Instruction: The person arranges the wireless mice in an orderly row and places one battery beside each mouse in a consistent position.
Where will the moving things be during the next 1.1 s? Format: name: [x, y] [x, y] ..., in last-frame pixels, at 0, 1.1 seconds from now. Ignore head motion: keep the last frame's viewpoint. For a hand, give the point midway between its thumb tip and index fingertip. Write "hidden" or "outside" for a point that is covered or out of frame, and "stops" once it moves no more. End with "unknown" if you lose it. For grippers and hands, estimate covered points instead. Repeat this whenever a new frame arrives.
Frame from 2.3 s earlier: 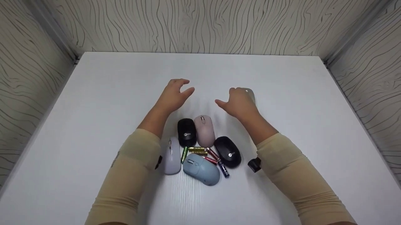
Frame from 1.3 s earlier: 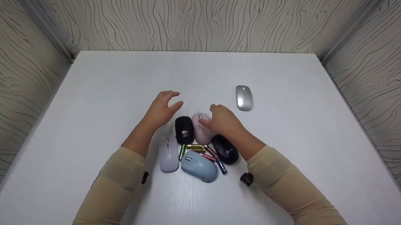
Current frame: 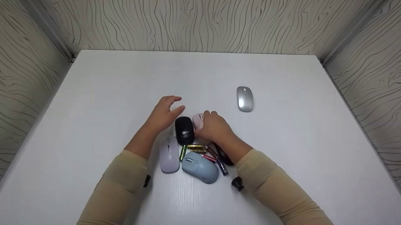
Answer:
pink wireless mouse: [200, 126] [208, 110]
right hand: [205, 130] [213, 113]

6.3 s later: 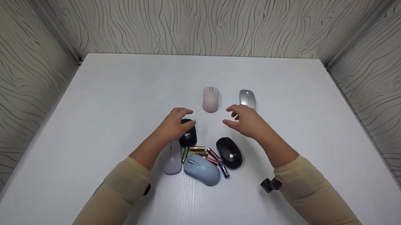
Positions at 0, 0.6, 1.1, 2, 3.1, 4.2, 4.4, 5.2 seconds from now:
small black wireless mouse: [189, 133] [189, 132] [190, 132] [191, 131] [189, 120] [174, 96] [172, 95] [173, 98]
left hand: [199, 122] [197, 132] [199, 135] [196, 138] [191, 128] [177, 102] [175, 100] [175, 104]
right hand: [229, 122] [229, 121] [228, 122] [228, 122] [227, 120] [216, 102] [214, 101] [212, 100]

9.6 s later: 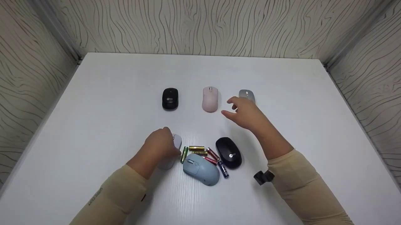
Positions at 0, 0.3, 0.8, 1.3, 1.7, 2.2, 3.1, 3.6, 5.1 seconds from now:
lavender wireless mouse: [171, 149] [171, 148] [169, 138] [168, 128] [167, 126] [167, 128] [166, 135] stops
left hand: [178, 150] [177, 148] [175, 138] [176, 125] [177, 127] [175, 125] [174, 121] [176, 116] [197, 131]
right hand: [230, 113] [229, 118] [223, 120] [211, 116] [206, 115] [206, 115] [208, 115] [214, 115] [231, 141]

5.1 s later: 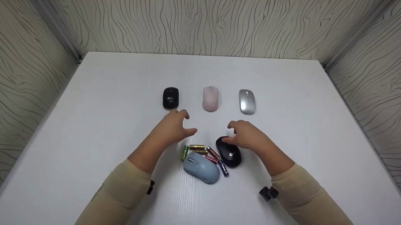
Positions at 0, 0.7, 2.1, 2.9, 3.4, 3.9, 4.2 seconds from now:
oval black wireless mouse: [229, 151] [229, 151] [222, 132] [214, 128] stops
right hand: [231, 140] [228, 152] [224, 134] [215, 127] stops

